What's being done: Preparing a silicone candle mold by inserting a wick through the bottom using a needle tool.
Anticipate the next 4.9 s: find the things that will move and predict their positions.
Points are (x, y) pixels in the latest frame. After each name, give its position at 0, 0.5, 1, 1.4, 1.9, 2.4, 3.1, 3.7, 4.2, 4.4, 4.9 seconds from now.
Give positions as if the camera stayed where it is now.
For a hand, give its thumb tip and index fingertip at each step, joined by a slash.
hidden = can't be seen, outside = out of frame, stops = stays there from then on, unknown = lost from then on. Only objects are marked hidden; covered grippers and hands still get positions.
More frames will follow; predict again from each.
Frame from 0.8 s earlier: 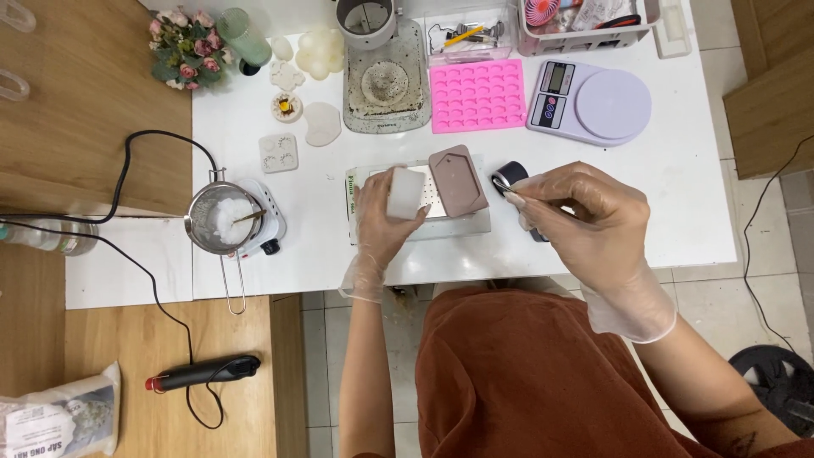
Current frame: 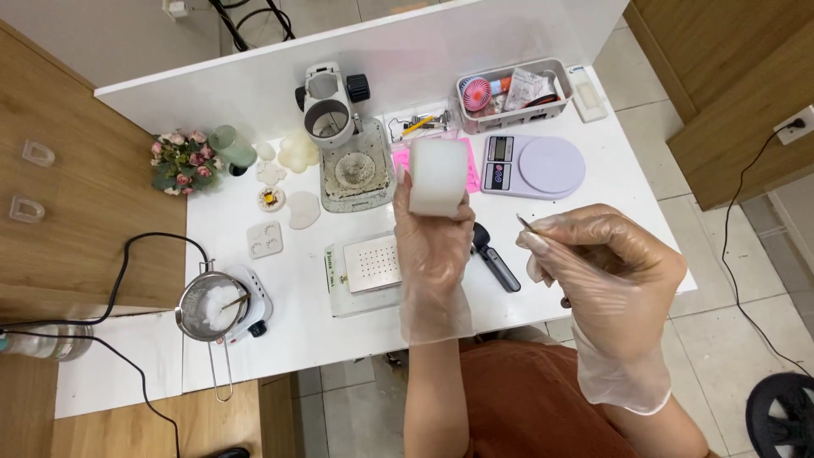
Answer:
translucent white silicone candle mold: (438, 177) (481, 171) (475, 196) (503, 205) (508, 203) (500, 208) (499, 215) (473, 216) (539, 229) (554, 235) (498, 211)
needle tool with wooden handle: (541, 242) (527, 242) (597, 281) (625, 291) (639, 282) (627, 285) (650, 286) (662, 275) (659, 284) (659, 286) (564, 252)
left hand: (407, 180)/(433, 172) (392, 182)/(478, 144) (437, 214)/(483, 146) (445, 209)/(498, 154) (452, 212)/(519, 168) (446, 219)/(497, 178) (544, 260)/(422, 169) (487, 264)/(434, 173) (477, 226)/(552, 193) (484, 224)/(552, 198) (451, 214)/(483, 179)
right hand: (535, 237)/(546, 239) (530, 244)/(537, 241) (574, 262)/(598, 258) (598, 273)/(627, 271) (602, 263)/(628, 260) (591, 272)/(616, 262) (639, 271)/(654, 280) (655, 253)/(669, 275) (653, 269)/(672, 280) (647, 271)/(670, 279) (562, 218)/(576, 222)

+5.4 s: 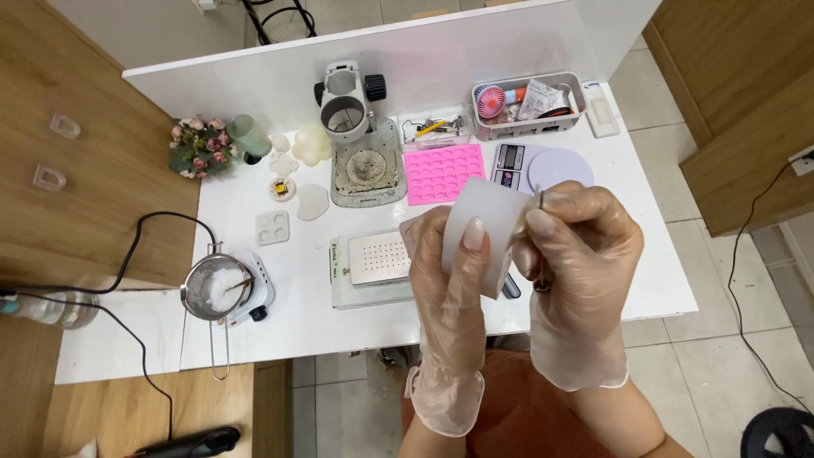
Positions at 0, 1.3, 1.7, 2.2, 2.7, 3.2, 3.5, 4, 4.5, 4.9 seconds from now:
translucent white silicone candle mold: (488, 229) (487, 242) (478, 237) (478, 236) (477, 235) (478, 235) (478, 234) (479, 231) (489, 245) (491, 248)
needle tool with wooden handle: (541, 235) (609, 275) (596, 267) (602, 261) (599, 247) (608, 247) (609, 245) (538, 243) (536, 246) (542, 257)
left hand: (470, 227)/(477, 219) (414, 249)/(453, 248) (426, 252)/(452, 243) (436, 249)/(456, 251) (444, 248)/(459, 254) (452, 250)/(463, 255) (454, 249)/(464, 252) (464, 239)/(470, 250) (504, 253)/(476, 248) (529, 267)/(486, 258)
right hand: (536, 215)/(544, 227) (580, 268)/(587, 262) (565, 268)/(575, 268) (562, 259)/(566, 252) (570, 255)/(567, 251) (563, 254)/(568, 250) (559, 252)/(562, 243) (582, 263)/(567, 244) (636, 243)/(576, 231) (629, 288)/(576, 251)

